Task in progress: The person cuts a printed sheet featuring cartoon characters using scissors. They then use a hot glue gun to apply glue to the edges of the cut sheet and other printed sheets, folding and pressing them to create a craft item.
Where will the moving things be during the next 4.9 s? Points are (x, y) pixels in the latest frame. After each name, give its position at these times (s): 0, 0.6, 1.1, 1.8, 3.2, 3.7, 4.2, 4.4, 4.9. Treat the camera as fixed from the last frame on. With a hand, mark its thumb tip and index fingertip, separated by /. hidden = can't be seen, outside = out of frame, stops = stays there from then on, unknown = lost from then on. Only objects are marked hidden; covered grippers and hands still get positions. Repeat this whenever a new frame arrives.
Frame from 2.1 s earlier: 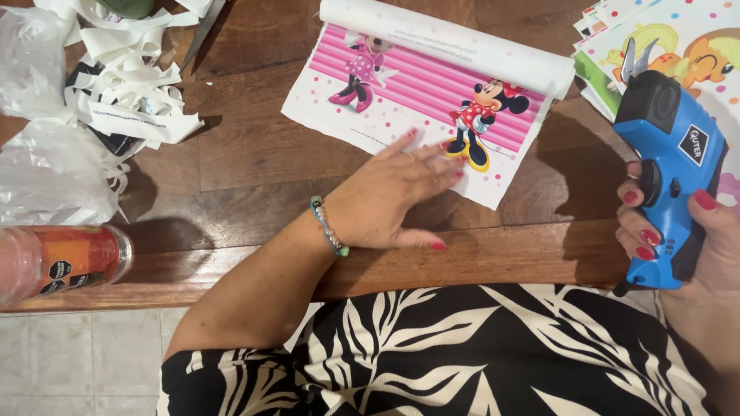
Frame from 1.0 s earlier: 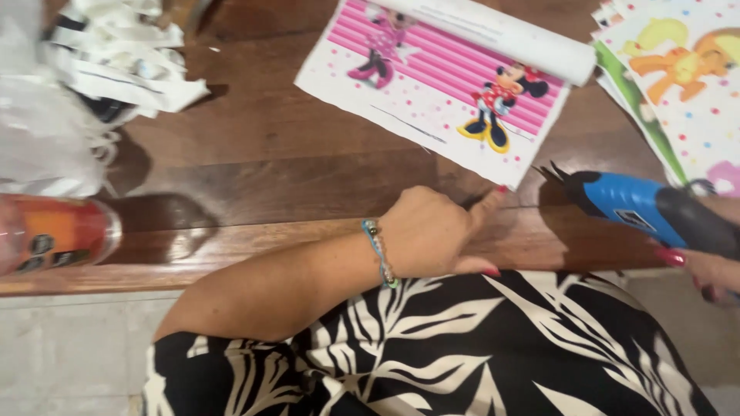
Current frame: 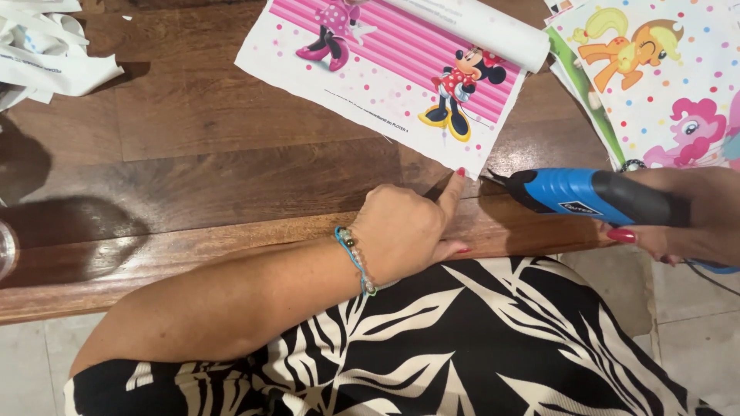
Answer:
blue electric scissors: (595, 195) (583, 183) (577, 183) (573, 186) (548, 171) (527, 161) (509, 145) (500, 141) (481, 128)
right hand: (629, 221)/(607, 236) (608, 224)/(598, 203) (603, 229)/(586, 183) (604, 231)/(584, 188) (575, 218)/(561, 193) (545, 207)/(546, 195) (533, 190)/(534, 167) (527, 186)/(523, 163) (502, 172)/(492, 141)

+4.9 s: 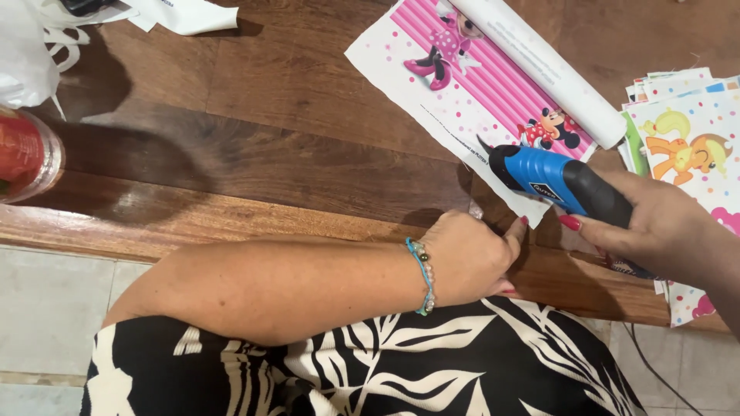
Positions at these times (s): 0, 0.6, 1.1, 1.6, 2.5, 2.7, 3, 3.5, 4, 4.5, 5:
blue electric scissors: (561, 183) (541, 163) (521, 143) (498, 120) (450, 65) (437, 55) (423, 46) outside outside outside outside
rolled cartoon-print fabric sheet: (486, 95) (486, 95) (486, 95) (486, 95) (486, 95) (486, 95) (486, 95) (486, 95) (486, 95) (486, 95) (507, 98)
white fabric strip with text: hidden hidden hidden hidden (438, 134) (438, 134) (438, 134) (473, 148) (362, 55) (256, 8) (256, 8)
left hand: (514, 290)/(521, 222) (515, 289)/(525, 221) (515, 290)/(526, 219) (514, 289)/(525, 222) (517, 283)/(528, 220) (516, 281)/(528, 219) (517, 283)/(528, 220) (488, 209)/(490, 119) (382, 80)/(321, 2) (431, 110)/(456, 87) (442, 123)/(470, 118)
right hand: (575, 228)/(565, 197) (563, 205)/(555, 185) (532, 184)/(535, 162) (505, 161)/(514, 144) (459, 108)/(476, 92) (449, 98)/(460, 76) (432, 89)/(450, 69) (690, 95)/(715, 57) outside outside outside

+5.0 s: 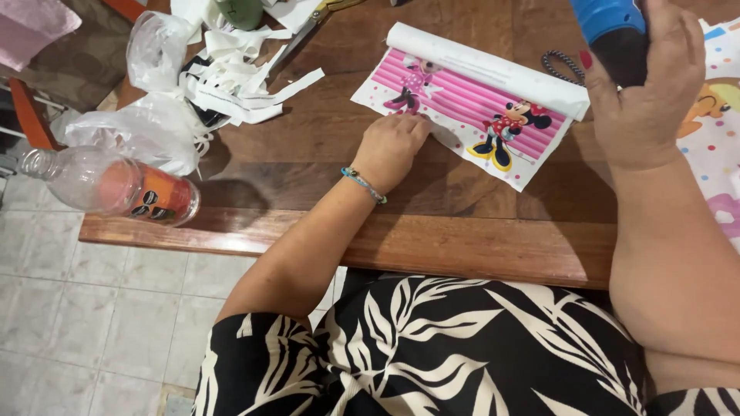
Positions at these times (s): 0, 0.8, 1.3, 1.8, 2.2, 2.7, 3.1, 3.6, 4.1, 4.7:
blue electric scissors: (610, 31) (551, 45) (575, 46) (629, 35) (649, 32) (700, 41) (658, 181) (636, 158) (639, 161) (633, 159)
rolled cartoon-print fabric sheet: (468, 106) (418, 173) (432, 138) (430, 136) (435, 130) (436, 123) stops
left hand: (405, 136)/(425, 127) (411, 169)/(418, 154) (440, 162)/(445, 159) (459, 133)/(458, 113) (482, 59)/(502, 35) (502, 229)/(516, 181) (492, 242)/(489, 194) (469, 236)/(485, 204) (470, 239)/(485, 208) (460, 249)/(479, 216)
right hand: (600, 56)/outside (564, 83)/(575, 21) (578, 73)/(599, 12) (596, 49)/(644, 12) (613, 46)/(658, 9) (677, 103)/(697, 72) (681, 220)/(673, 180) (660, 192)/(667, 177) (665, 193)/(657, 170) (661, 189)/(673, 185)

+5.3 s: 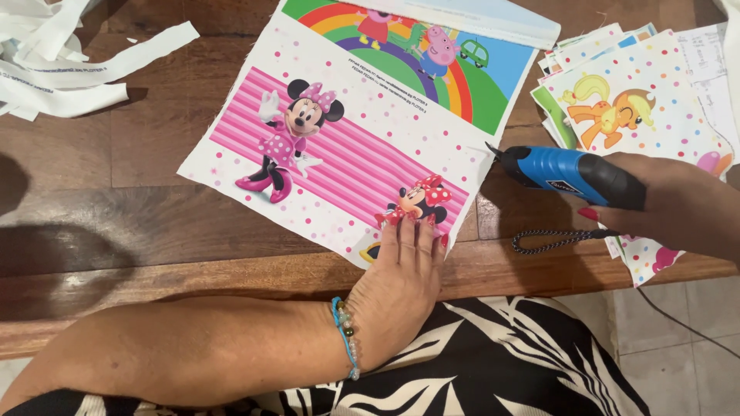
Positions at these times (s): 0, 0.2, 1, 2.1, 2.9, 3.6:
blue electric scissors: (572, 176) (572, 176) (564, 166) (523, 140) (488, 123) (447, 97)
right hand: (609, 217)/(599, 203) (604, 219)/(593, 192) (592, 206)/(589, 185) (539, 181)/(550, 164) (501, 163)/(512, 143) (458, 136)/(476, 114)

